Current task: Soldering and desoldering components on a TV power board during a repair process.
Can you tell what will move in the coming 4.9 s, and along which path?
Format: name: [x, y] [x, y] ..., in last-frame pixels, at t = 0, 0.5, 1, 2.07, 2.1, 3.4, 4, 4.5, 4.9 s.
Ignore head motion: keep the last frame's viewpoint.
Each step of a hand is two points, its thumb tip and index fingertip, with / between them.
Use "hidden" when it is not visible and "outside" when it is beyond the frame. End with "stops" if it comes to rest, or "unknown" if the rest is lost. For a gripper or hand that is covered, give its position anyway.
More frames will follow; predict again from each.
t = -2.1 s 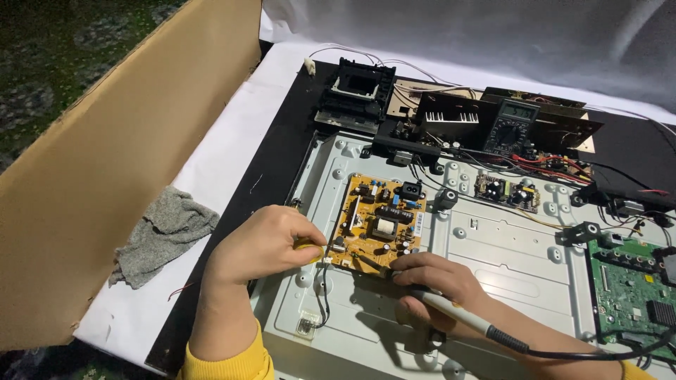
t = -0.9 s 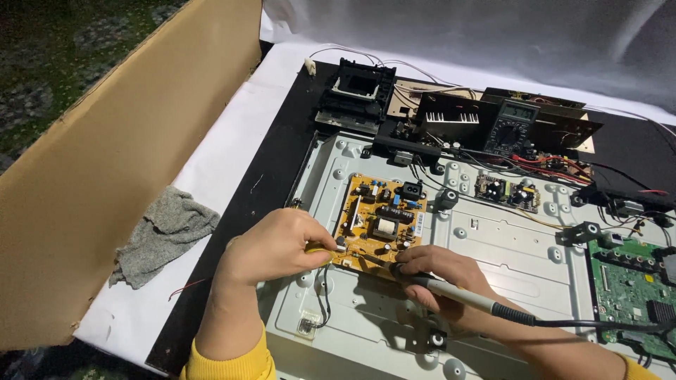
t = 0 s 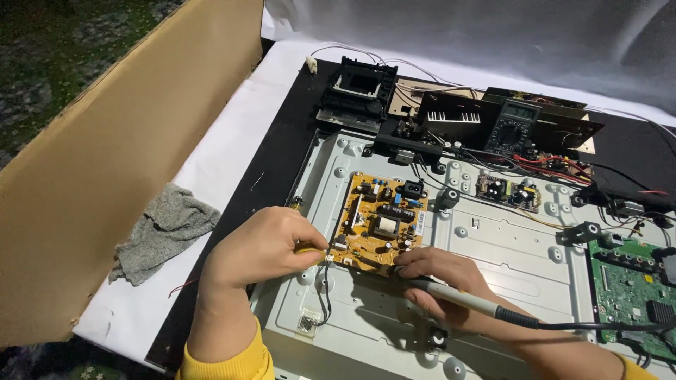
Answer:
soldering iron with white handle: [450, 294] [440, 294] [440, 295] [433, 298] [434, 298] [450, 290] [469, 271] [534, 205] [442, 192]
left hand: [318, 253]/[323, 256] [314, 253]/[321, 258] [317, 254]/[327, 254] [308, 255]/[307, 263] [307, 255]/[307, 264] [325, 250]/[330, 245] [332, 230]/[337, 229] [331, 226]/[338, 220] [344, 230]/[349, 227]
right hand: [409, 292]/[402, 275] [403, 295]/[395, 274] [401, 295]/[395, 274] [399, 297]/[390, 279] [399, 297]/[390, 279] [411, 282]/[404, 267] [427, 264]/[423, 245] [491, 200]/[481, 196] [398, 202]/[396, 199]

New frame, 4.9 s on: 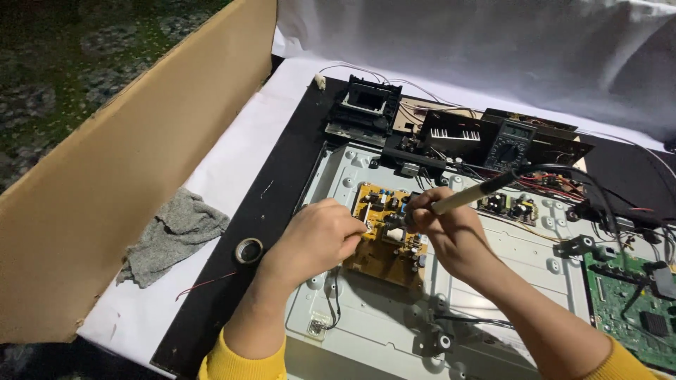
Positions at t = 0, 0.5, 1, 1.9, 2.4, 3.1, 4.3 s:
soldering iron with white handle: [452, 202] [439, 215] [438, 221] [430, 239] [430, 240] [430, 244] [448, 210]
right hand: [411, 210]/[408, 207] [403, 219]/[401, 218] [406, 221]/[404, 220] [400, 237]/[400, 228] [400, 238]/[401, 230] [396, 242]/[397, 229] [415, 214]/[412, 206]

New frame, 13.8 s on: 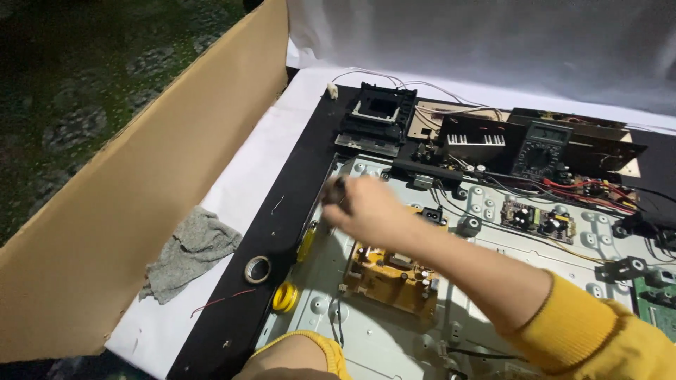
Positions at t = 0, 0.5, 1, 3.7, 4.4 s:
right hand: [334, 215]/[345, 207] [389, 234]/[390, 211] [388, 314]/[388, 317] outside outside

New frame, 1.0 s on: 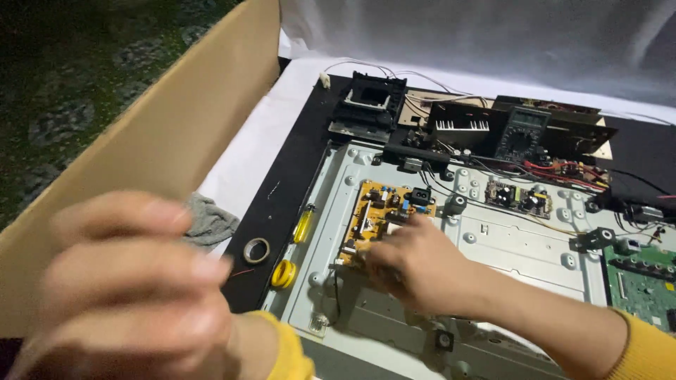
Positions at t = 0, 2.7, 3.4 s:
left hand: [227, 303]/[241, 295] [323, 289]/[312, 264] [317, 286]/[323, 266]
right hand: [380, 283]/[381, 284] outside outside

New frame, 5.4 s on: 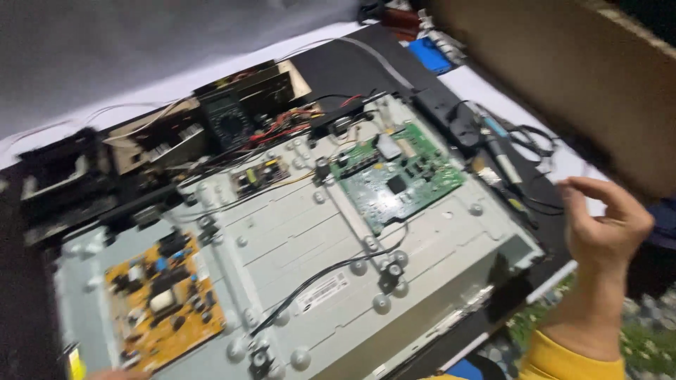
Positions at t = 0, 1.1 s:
left hand: [164, 373]/[158, 366] [198, 364]/[193, 319]
right hand: [577, 183]/[578, 183] [273, 315]/[254, 312]

